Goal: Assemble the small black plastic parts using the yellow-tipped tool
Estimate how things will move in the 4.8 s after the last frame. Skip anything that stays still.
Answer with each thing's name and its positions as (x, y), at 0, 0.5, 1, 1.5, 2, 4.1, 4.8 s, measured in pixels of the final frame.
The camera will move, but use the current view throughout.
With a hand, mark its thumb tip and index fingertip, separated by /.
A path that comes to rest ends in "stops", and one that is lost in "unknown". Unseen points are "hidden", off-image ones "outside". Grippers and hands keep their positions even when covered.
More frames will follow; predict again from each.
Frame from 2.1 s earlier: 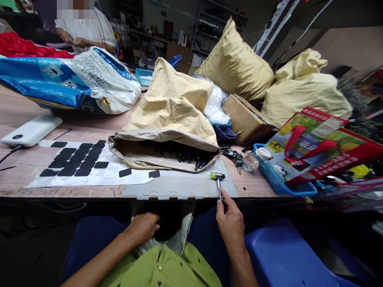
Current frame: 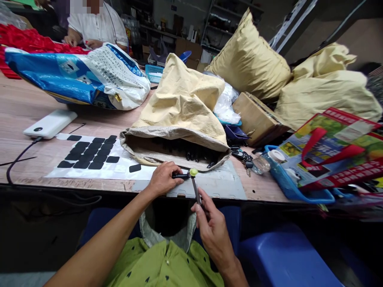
yellow-tipped mallet: (197, 192) (193, 190) (206, 188) (222, 191) (225, 189) stops
left hand: (181, 179)/(182, 175) (182, 179)/(182, 176) (180, 179)/(182, 176) (180, 174)/(182, 175) (181, 172)/(181, 176) (179, 138)/(176, 132) (166, 155)/(164, 136)
right hand: (199, 207)/(200, 188) (193, 204)/(194, 185) (206, 201)/(207, 185) (224, 201)/(224, 189) (226, 198)/(228, 189) stops

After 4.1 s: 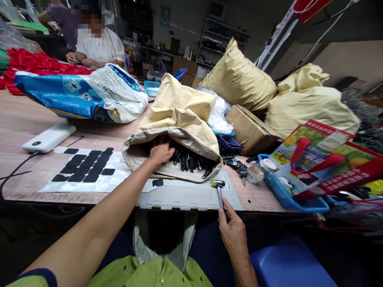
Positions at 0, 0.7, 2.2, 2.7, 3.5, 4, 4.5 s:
yellow-tipped mallet: (220, 199) (221, 198) (223, 200) (189, 204) (192, 206) (227, 202) hidden
black plastic part: hidden (156, 165) (178, 188) (176, 189) (178, 189) stops
left hand: (174, 149)/(171, 143) (161, 166)/(159, 148) (176, 191)/(177, 187) (177, 193)/(178, 188) stops
right hand: (221, 209)/(223, 199) (221, 209)/(223, 200) (219, 213)/(225, 198) (192, 222)/(192, 202) (193, 222)/(195, 202) (222, 211)/(231, 200) unknown

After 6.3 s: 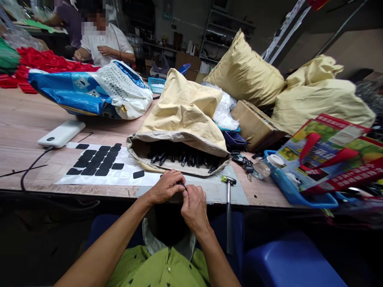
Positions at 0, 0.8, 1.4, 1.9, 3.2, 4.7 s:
yellow-tipped mallet: (229, 203) (229, 203) (230, 199) (204, 199) (229, 193) (228, 183)
left hand: (186, 188)/(183, 188) (166, 153)/(161, 154) (187, 187)/(186, 182) (185, 187)/(185, 183) (185, 185)/(186, 183) (188, 219)/(189, 218)
right hand: (186, 192)/(183, 194) (194, 214)/(190, 206) (227, 209)/(230, 200) (207, 207)/(206, 194) (235, 201)/(230, 188) (233, 192)/(229, 181)

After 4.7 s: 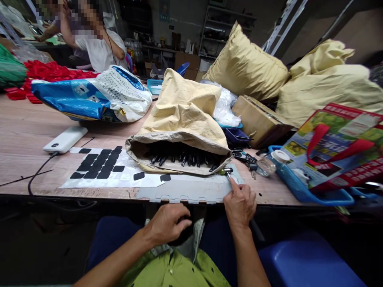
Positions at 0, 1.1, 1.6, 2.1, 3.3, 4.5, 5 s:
yellow-tipped mallet: (230, 182) (230, 182) (208, 186) (191, 187) (227, 181) (208, 184) (231, 184)
left hand: (189, 220)/(190, 218) (186, 185)/(184, 181) (185, 186)/(184, 182) (185, 187)/(184, 182) (184, 178)/(185, 182) (186, 186)/(186, 183) (185, 181)/(187, 183)
right hand: (236, 191)/(231, 179) (233, 187)/(233, 179) (214, 194)/(209, 181) (202, 198)/(193, 184) (230, 185)/(228, 177) (212, 194)/(206, 179) (237, 191)/(231, 180)

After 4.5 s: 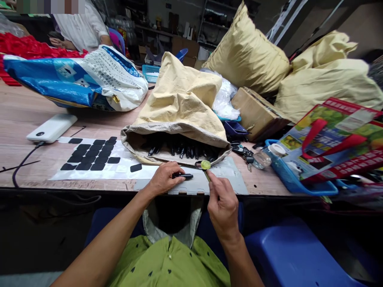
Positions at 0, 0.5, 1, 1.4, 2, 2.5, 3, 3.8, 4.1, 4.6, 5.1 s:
yellow-tipped mallet: (208, 176) (229, 176) (240, 188) stops
black plastic part: (183, 175) (184, 175) (186, 177) (188, 179) (184, 177) (186, 177) (187, 178) (186, 176) (186, 176) (189, 192) hidden
left hand: (184, 178)/(184, 175) (184, 173)/(185, 175) (183, 171)/(183, 176) (185, 177)/(185, 176) (180, 174)/(183, 175) (181, 174)/(183, 176) (181, 174)/(185, 174) (181, 173)/(183, 173) (182, 173)/(184, 174) (186, 194)/(189, 191) (176, 222)/(178, 221)
right hand: (211, 185)/(205, 171) (234, 182)/(229, 172) (190, 181)/(191, 169) (186, 182)/(188, 179) (183, 179)/(184, 182) (185, 178)/(188, 186) (183, 181)/(188, 180) (183, 178)/(186, 179) (184, 180)/(187, 178) (199, 176)/(197, 169) (195, 176)/(192, 173)

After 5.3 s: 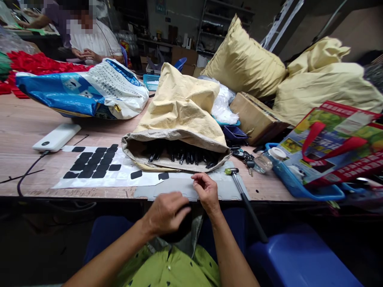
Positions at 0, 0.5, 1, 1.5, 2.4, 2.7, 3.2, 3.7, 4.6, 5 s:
yellow-tipped mallet: (242, 194) (242, 194) (242, 194) (251, 184) (198, 183) (207, 184) (237, 182) (243, 191) stops
black plastic part: hidden (150, 158) (187, 180) (186, 180) (186, 180) (187, 179) (188, 175) (188, 182) stops
left hand: (187, 207)/(186, 205) (153, 159)/(149, 161) (185, 182)/(183, 179) (185, 183)/(183, 179) (184, 184)/(184, 179) (183, 183)/(184, 179) (183, 174)/(182, 182) (181, 173)/(181, 182) (183, 182)/(186, 178) (183, 181)/(185, 179)
right hand: (194, 182)/(191, 179) (195, 183)/(191, 179) (224, 182)/(221, 178) (248, 189)/(247, 186) (206, 194)/(198, 179) (212, 192)/(206, 178) (236, 182)/(234, 172) (185, 183)/(185, 173) (186, 187)/(185, 178) (182, 186)/(182, 181)

